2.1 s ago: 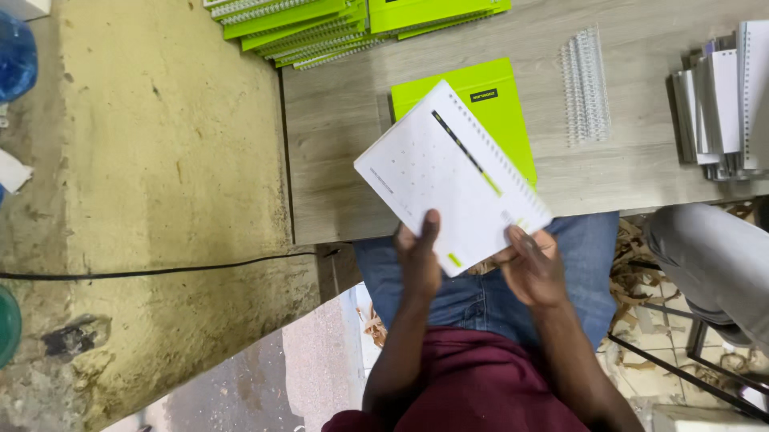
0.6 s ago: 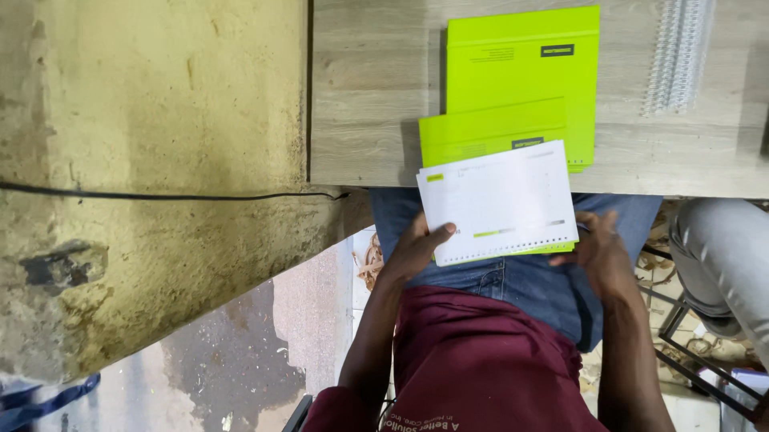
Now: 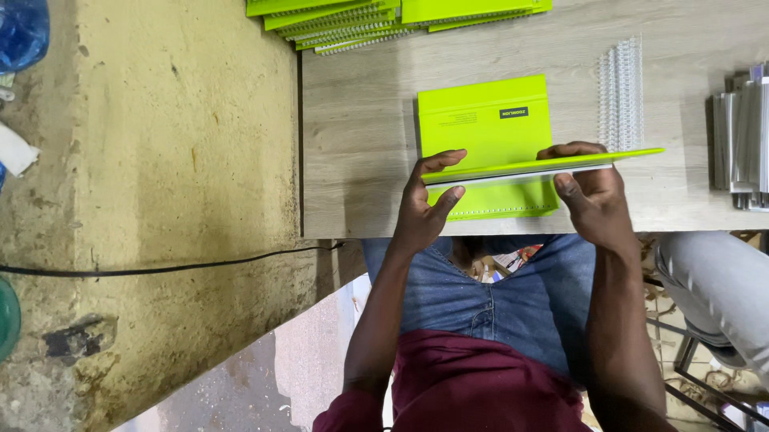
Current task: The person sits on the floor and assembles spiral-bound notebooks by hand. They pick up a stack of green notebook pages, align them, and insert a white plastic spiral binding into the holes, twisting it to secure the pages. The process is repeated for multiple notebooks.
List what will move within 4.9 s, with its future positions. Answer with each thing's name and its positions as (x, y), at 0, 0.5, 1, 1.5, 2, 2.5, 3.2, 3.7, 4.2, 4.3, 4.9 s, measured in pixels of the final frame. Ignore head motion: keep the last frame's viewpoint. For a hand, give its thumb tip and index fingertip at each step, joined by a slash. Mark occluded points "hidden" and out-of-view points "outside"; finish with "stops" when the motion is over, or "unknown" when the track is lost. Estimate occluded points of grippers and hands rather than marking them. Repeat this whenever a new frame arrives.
white punched calendar pages: (517, 176) (512, 162) (516, 153) (513, 166) (536, 168) (452, 202) (454, 185) (484, 184) (512, 183) (513, 186) (526, 195)
green calendar stand cover: (535, 163) (524, 103) (515, 70) (515, 82) (542, 78) (536, 171) (520, 123) (545, 172) (520, 117) (522, 106) (531, 105)
left hand: (456, 188)/(454, 163) (459, 186)/(453, 175) (458, 173)/(444, 142) (469, 185)/(450, 159) (460, 193)/(469, 164) (427, 197)/(416, 181) (426, 206)/(409, 186) (451, 192)/(449, 174) (468, 197)/(458, 172) (472, 201)/(463, 170) (482, 213)/(463, 169)
right hand: (563, 175)/(567, 170) (556, 175)/(568, 181) (570, 155)/(570, 119) (561, 169)/(570, 127) (592, 176)/(597, 127) (606, 207)/(589, 183) (531, 208)/(529, 179) (573, 180)/(587, 198) (543, 185)/(550, 159) (551, 185)/(557, 157) (571, 191)/(573, 156)

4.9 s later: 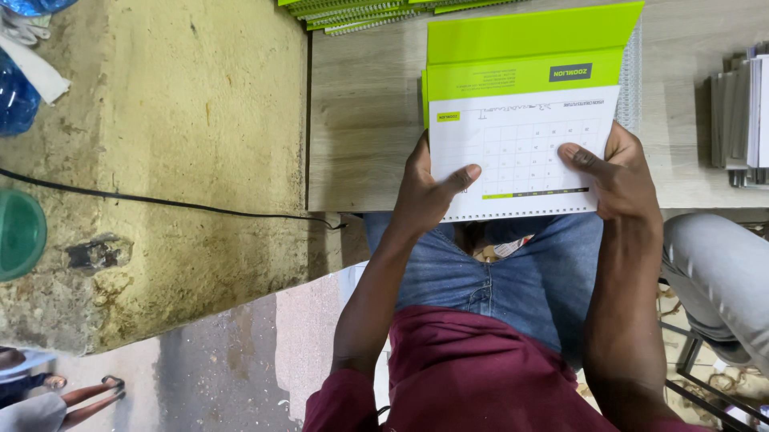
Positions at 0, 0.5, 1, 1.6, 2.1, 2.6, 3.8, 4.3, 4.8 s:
white punched calendar pages: (520, 155) (516, 157) (516, 159) (521, 150) (536, 138) (484, 161) (522, 167) (514, 140) (527, 138)
green calendar stand cover: (526, 65) (520, 67) (524, 66) (526, 59) (551, 40) (581, 135) (531, 97) (532, 111) (531, 49)
left hand: (476, 168)/(461, 130) (480, 168)/(468, 136) (473, 167)/(454, 145) (473, 162)/(455, 134) (455, 161)/(446, 128) (453, 174)/(447, 163) (460, 158)/(449, 131) (465, 150)/(459, 140) (470, 148)/(460, 118)
right hand: (564, 150)/(567, 120) (560, 151)/(556, 115) (554, 150)/(567, 114) (562, 149)/(575, 112) (576, 145)/(593, 100) (616, 150)/(599, 138) (585, 150)/(589, 118) (550, 144)/(555, 134) (573, 136)/(573, 104)

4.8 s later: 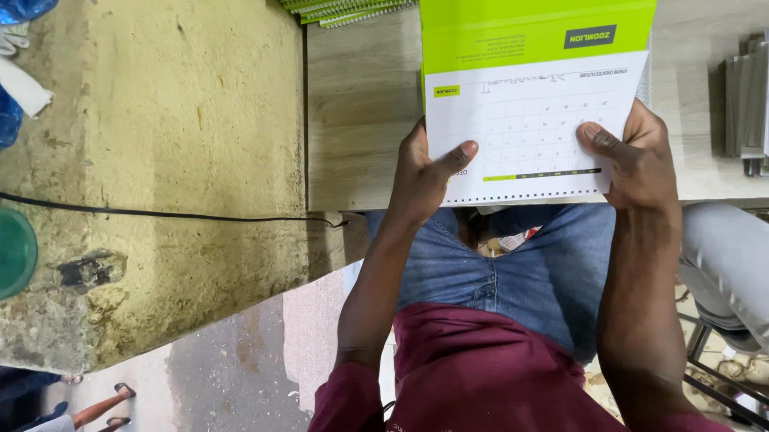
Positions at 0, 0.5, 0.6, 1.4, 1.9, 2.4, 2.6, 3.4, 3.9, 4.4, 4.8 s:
white punched calendar pages: (532, 131) (532, 134) (530, 134) (535, 134) (536, 137) (557, 144) (553, 134) (492, 169) (510, 173) stops
green calendar stand cover: (536, 36) (536, 46) (533, 46) (537, 45) (537, 48) (560, 50) (562, 31) (474, 108) (496, 113) stops
left hand: (473, 144)/(462, 112) (475, 150)/(451, 122) (475, 148)/(451, 119) (482, 146)/(461, 115) (486, 153)/(466, 115) (491, 180)/(487, 137) (477, 188)/(483, 169) (455, 200)/(463, 202) (467, 211)/(473, 209) stops
right hand: (582, 128)/(581, 93) (579, 132)/(586, 87) (575, 132)/(582, 89) (581, 130)/(581, 89) (582, 134)/(580, 90) (599, 139)/(595, 87) (600, 133)/(599, 97) outside (482, 226)/(476, 220) (476, 230)/(475, 226) (470, 226)/(479, 229)

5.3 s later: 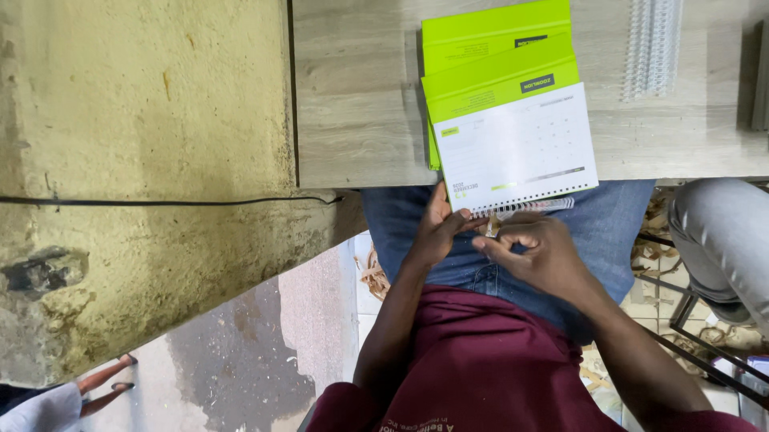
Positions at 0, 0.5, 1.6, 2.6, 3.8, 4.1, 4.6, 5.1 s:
white punched calendar pages: (517, 148) (520, 153) (516, 145) (510, 143) (495, 146) (497, 151) (499, 154) (491, 160)
green calendar stand cover: (502, 79) (508, 78) (508, 68) (502, 70) (491, 70) (490, 76) (488, 80) (478, 89)
white spiral binding: (519, 209) (525, 206) (518, 198) (511, 196) (495, 198) (496, 204) (500, 206) (493, 210)
left hand: (471, 209)/(467, 179) (464, 206)/(458, 184) (461, 196)/(464, 201) (480, 198)/(475, 205) (510, 190)/(508, 206) (511, 199)/(506, 206) (526, 197)/(521, 208) (478, 206)/(475, 211)
right hand: (478, 236)/(495, 249) (476, 204)/(486, 223) (480, 201)/(483, 213) (507, 191)/(518, 218) (532, 188)/(534, 198) (543, 190)/(541, 199) (557, 182)/(553, 203) (536, 195)/(534, 204)

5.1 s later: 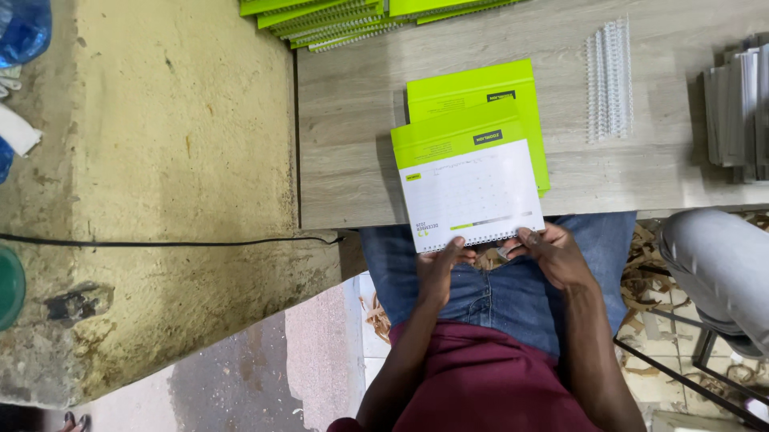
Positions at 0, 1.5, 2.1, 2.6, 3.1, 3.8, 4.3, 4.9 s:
white punched calendar pages: (471, 196) (511, 146) outside stops
green calendar stand cover: (458, 134) (496, 72) outside stops
white spiral binding: (478, 241) (518, 203) outside stops
white punched calendar pages: hidden hidden outside outside (714, 165) (531, 243) (552, 169) (468, 248)
green calendar stand cover: (471, 86) (471, 86) (471, 86) (471, 86) (471, 86) (471, 86) (471, 86) (467, 182)
left hand: (466, 238)/(465, 243) (445, 261)/(450, 252) (435, 252)/(440, 246) (501, 236)/(505, 235) (565, 256)/(563, 229) (461, 210)/(474, 189) (410, 235)/(414, 228) (437, 248)/(432, 246)
right hand: (518, 227)/(517, 235) (535, 182)/(538, 198) (555, 40)/(552, 45) (765, 84)/outside unknown

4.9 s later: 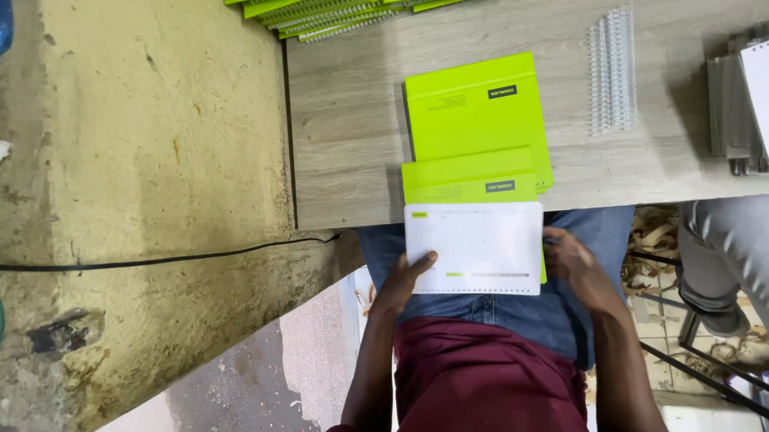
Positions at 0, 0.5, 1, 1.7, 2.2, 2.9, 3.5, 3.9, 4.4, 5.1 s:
white punched calendar pages: (473, 248) (499, 170) (495, 185) (439, 218) (405, 194) (452, 168) (501, 141) (494, 160) (468, 177) (475, 177)
green calendar stand cover: (469, 180) (509, 139) (514, 156) (544, 199) (474, 151) (523, 158) (499, 44) (489, 64) (443, 116) (455, 119)
bunch of white spiral bindings: (610, 71) (610, 71) (610, 71) (610, 71) (610, 71) (610, 71) (610, 71) (610, 71) (619, 24) (648, 50)
left hand: (440, 248)/(434, 246) (450, 182)/(436, 152) (450, 194)/(429, 174) (411, 220)/(405, 196) (385, 206)/(376, 189) (449, 172)/(444, 158) (448, 169)/(438, 139) (441, 190)/(435, 165) (427, 219)/(429, 206) (438, 219)/(440, 211)
right hand: (574, 231)/(542, 233) (556, 167)/(565, 122) (535, 187)/(543, 185) (552, 217)/(535, 209) (567, 255)/(542, 180) (552, 161)/(555, 147) (555, 152)/(552, 115) (540, 162)/(541, 129) (639, 47)/(637, 25) (492, 227)/(477, 224)

